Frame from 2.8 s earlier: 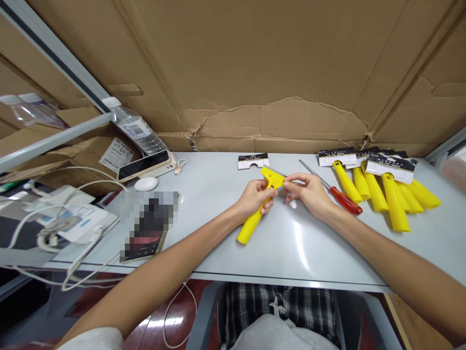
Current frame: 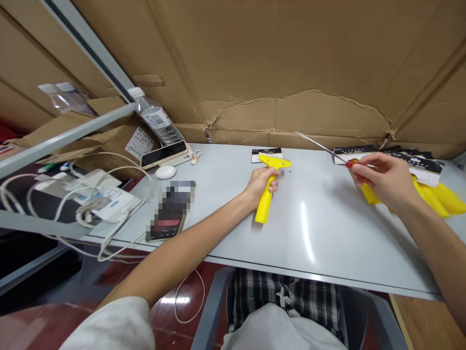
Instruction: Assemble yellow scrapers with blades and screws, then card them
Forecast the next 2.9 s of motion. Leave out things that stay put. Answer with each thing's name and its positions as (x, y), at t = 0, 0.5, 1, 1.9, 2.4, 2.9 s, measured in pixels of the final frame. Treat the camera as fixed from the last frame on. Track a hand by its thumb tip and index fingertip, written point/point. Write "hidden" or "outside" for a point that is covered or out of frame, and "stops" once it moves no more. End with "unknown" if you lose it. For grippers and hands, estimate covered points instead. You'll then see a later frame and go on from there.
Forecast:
red-handled screwdriver: (351, 163) (371, 149) (360, 160) (351, 162) stops
right hand: (351, 165)/(358, 164) (386, 157)/(396, 146) (376, 159)/(386, 153) (366, 163)/(378, 157) (363, 164)/(375, 161) (365, 164)/(381, 159)

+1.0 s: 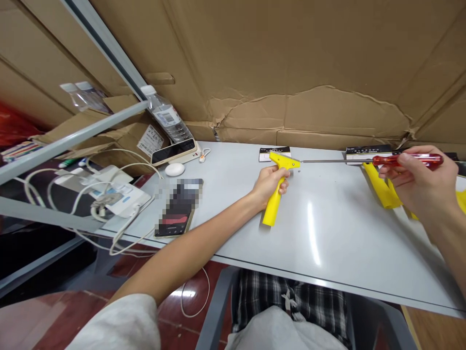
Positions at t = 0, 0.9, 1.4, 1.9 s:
red-handled screwdriver: (377, 161) (368, 164) stops
right hand: (397, 161)/(406, 155) (385, 164)/(398, 159) (381, 166)/(395, 163) (385, 166)/(402, 160)

